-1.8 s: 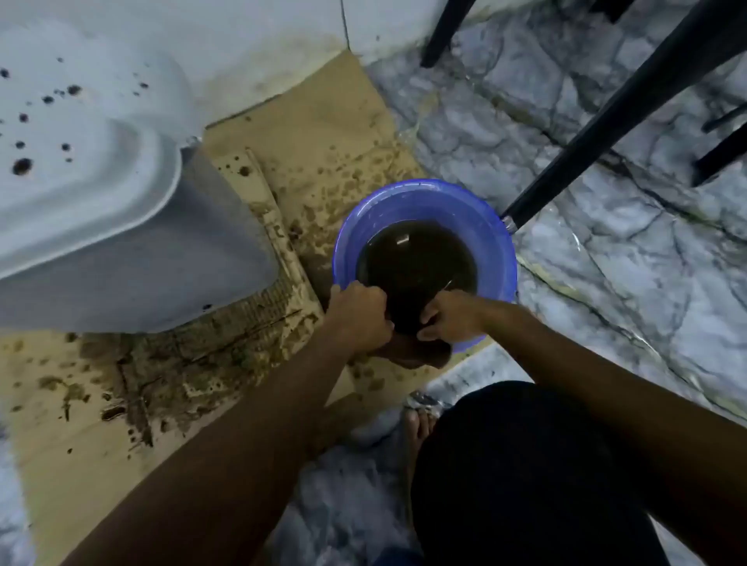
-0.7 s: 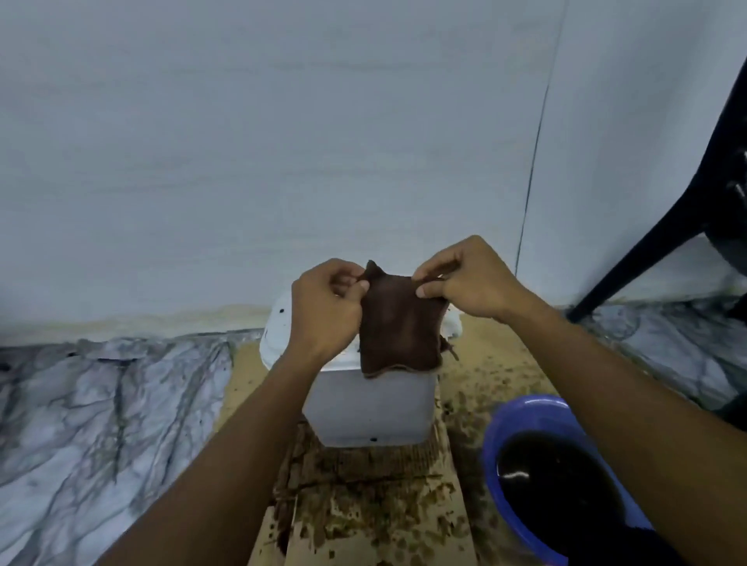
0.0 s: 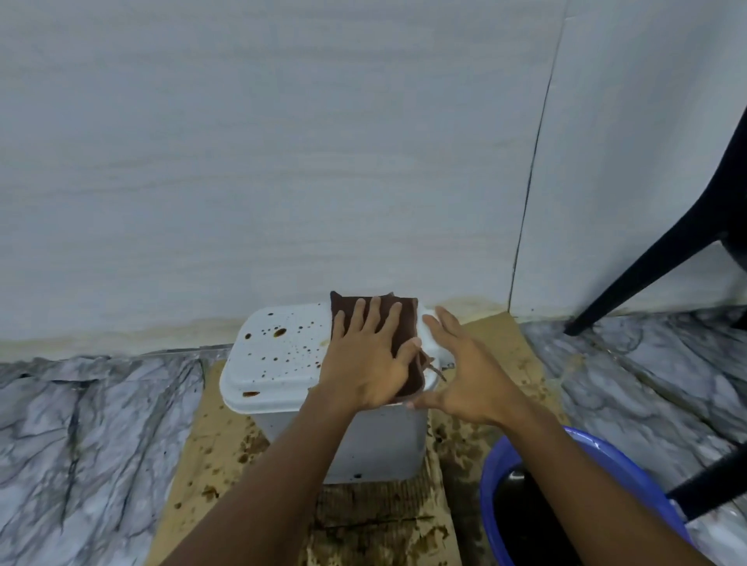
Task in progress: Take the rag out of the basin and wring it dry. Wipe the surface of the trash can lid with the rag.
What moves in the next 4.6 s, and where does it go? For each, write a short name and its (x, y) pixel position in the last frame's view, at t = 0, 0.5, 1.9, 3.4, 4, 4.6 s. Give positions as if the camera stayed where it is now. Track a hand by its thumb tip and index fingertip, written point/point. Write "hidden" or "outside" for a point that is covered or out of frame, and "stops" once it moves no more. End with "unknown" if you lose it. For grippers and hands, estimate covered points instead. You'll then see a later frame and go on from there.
brown rag: (377, 342) (377, 342) (391, 350) (382, 343) (365, 354) (305, 352)
left hand: (413, 334)/(395, 297) (408, 326)/(391, 291) (416, 354)/(407, 312) (411, 325)/(395, 292) (387, 342)/(378, 306) (327, 332)/(317, 298)
right hand: (403, 406)/(426, 309) (403, 401)/(426, 309) (407, 398)/(419, 310) (437, 349)/(439, 312) (403, 338)/(396, 302) (365, 349)/(359, 318)

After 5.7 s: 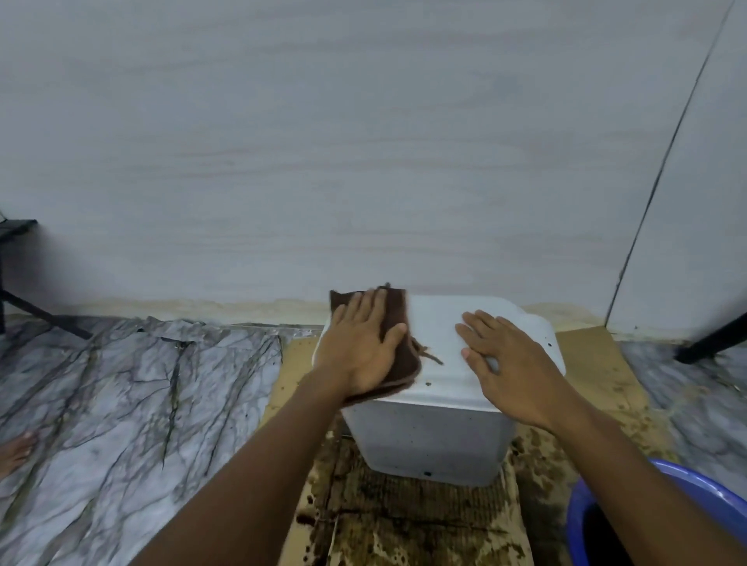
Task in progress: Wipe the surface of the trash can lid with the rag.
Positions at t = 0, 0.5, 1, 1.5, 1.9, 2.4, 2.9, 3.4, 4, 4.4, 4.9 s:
brown rag: (375, 342) (393, 354) (409, 356) (422, 355) (427, 357) (418, 347) (430, 362) (410, 352) (466, 360) (446, 364) (431, 357)
left hand: (400, 322)/(382, 288) (416, 372)/(413, 317) (433, 374)/(426, 317) (450, 374)/(439, 319) (461, 372)/(443, 318) (449, 330)/(435, 295) (464, 372)/(446, 322) (448, 366)/(428, 311) (516, 374)/(479, 318) (485, 381)/(463, 322) (467, 371)/(446, 317)
right hand: (464, 344)/(457, 314) (467, 345)/(459, 315) (469, 344)/(463, 314) (470, 345)/(464, 314) (469, 344)/(463, 314) (469, 344)/(461, 314) (471, 345)/(461, 316) (498, 344)/(481, 325) (521, 350)/(505, 332) stops

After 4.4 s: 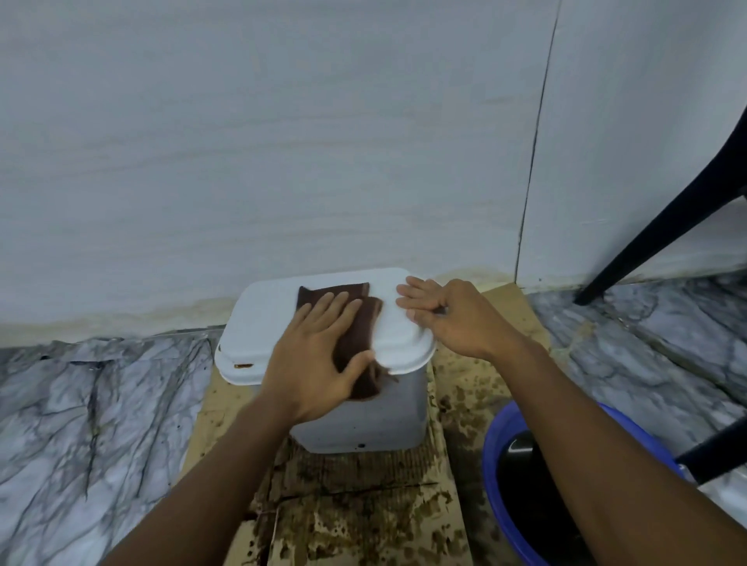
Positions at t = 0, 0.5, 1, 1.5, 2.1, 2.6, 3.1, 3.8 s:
brown rag: (338, 340) (325, 335) (292, 337) (269, 341) (267, 344) (270, 335) (282, 319) (239, 394)
white pedal trash can with lid: (335, 356) (335, 356) (335, 356) (335, 356) (335, 356) (335, 356) (345, 355) (337, 379)
left hand: (373, 349)/(355, 297) (355, 343)/(339, 294) (325, 345)/(312, 292) (302, 344)/(288, 297) (294, 352)/(287, 302) (298, 329)/(292, 289) (308, 293)/(296, 280) (260, 408)/(252, 344)
right hand: (411, 314)/(396, 300) (411, 315)/(395, 304) (330, 337)/(329, 300) (319, 351)/(330, 306) (322, 354)/(328, 309) (312, 382)/(329, 309) (336, 379)/(332, 308) (328, 401)/(321, 324)

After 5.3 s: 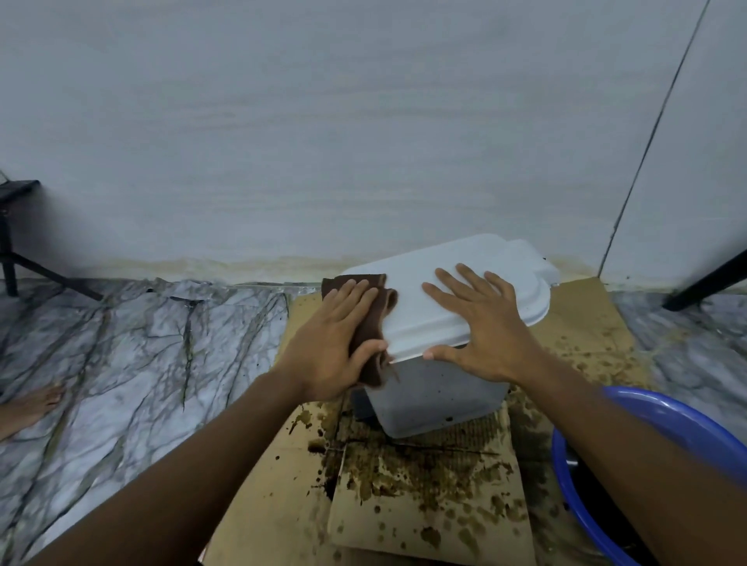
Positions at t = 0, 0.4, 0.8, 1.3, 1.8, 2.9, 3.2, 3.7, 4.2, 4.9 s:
brown rag: (357, 327) (369, 318) (375, 297) (386, 309) (381, 312) (406, 335) (395, 340) (414, 341) (403, 345) (428, 342)
white pedal trash can with lid: (444, 333) (436, 333) (439, 326) (447, 333) (438, 331) (432, 327) (428, 330) (441, 332) stops
left hand: (383, 337)/(370, 286) (408, 309)/(388, 264) (411, 264)/(383, 270) (420, 277)/(387, 267) (412, 275)/(383, 271) (417, 303)/(380, 267) (415, 350)/(397, 292) (446, 361)/(432, 298) (429, 363)/(419, 300) (476, 359)/(452, 300)
right hand: (423, 351)/(425, 281) (422, 351)/(424, 282) (435, 345)/(427, 276) (465, 354)/(446, 283) (459, 327)/(444, 281) (461, 371)/(444, 271) (443, 395)/(435, 282) (484, 396)/(455, 281) (482, 404)/(464, 286) (484, 315)/(463, 292)

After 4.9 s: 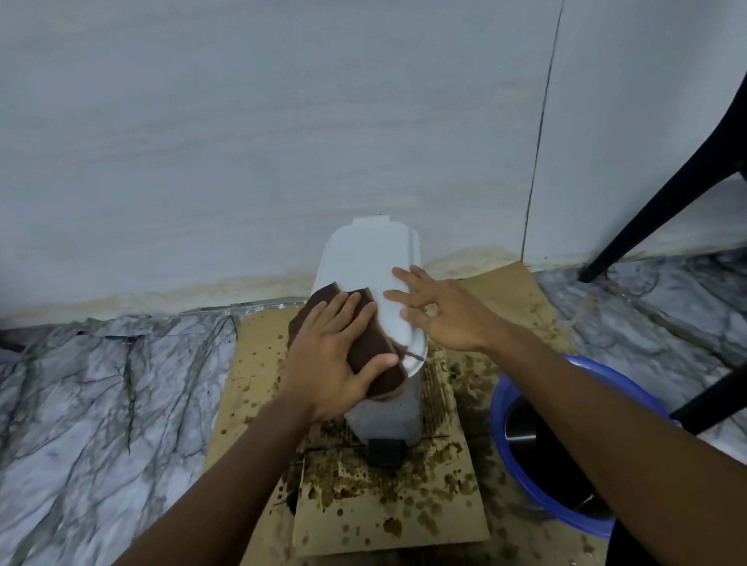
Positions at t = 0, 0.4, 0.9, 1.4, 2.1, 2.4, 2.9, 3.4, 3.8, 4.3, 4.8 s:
brown rag: (350, 341) (339, 345) (336, 347) (343, 348) (340, 353) (365, 337) (356, 343) (349, 348) (356, 345) (367, 324) (371, 327)
left hand: (393, 350)/(371, 299) (361, 356)/(339, 304) (362, 360)/(342, 306) (385, 362)/(362, 313) (372, 361)/(354, 318) (424, 336)/(390, 293) (413, 356)/(384, 300) (412, 370)/(376, 311) (415, 345)/(374, 304) (427, 304)/(381, 264) (433, 308)/(388, 266)
right hand: (401, 308)/(383, 290) (395, 309)/(380, 290) (398, 315)/(382, 293) (397, 316)/(381, 295) (397, 309)/(380, 292) (402, 305)/(385, 290) (399, 307)/(382, 291) (398, 306)/(381, 291) (399, 275)/(380, 267) (385, 265)/(369, 261) (387, 268)/(371, 261)

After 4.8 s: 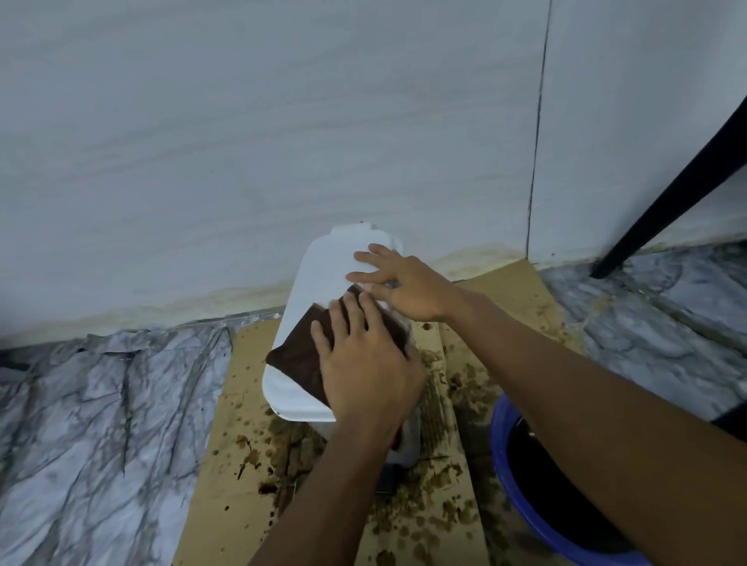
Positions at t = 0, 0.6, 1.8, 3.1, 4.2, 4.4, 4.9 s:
brown rag: (341, 354) (302, 379) (290, 387) (301, 389) (314, 338) (318, 350) (322, 334)
white pedal trash can with lid: (348, 349) (344, 357) (332, 360) (332, 360) (335, 360) (343, 360) (342, 361)
left hand: (410, 330)/(359, 283) (352, 395)/(333, 324) (317, 393)/(327, 338) (325, 392)/(322, 325) (320, 299)/(296, 282) (316, 309)/(300, 308) (346, 297)/(331, 262)
right hand: (361, 284)/(345, 276) (366, 315)/(360, 285) (365, 422)/(352, 324) (375, 417)/(352, 326) (352, 432)/(350, 323) (386, 419)/(360, 320) (375, 410)/(350, 306)

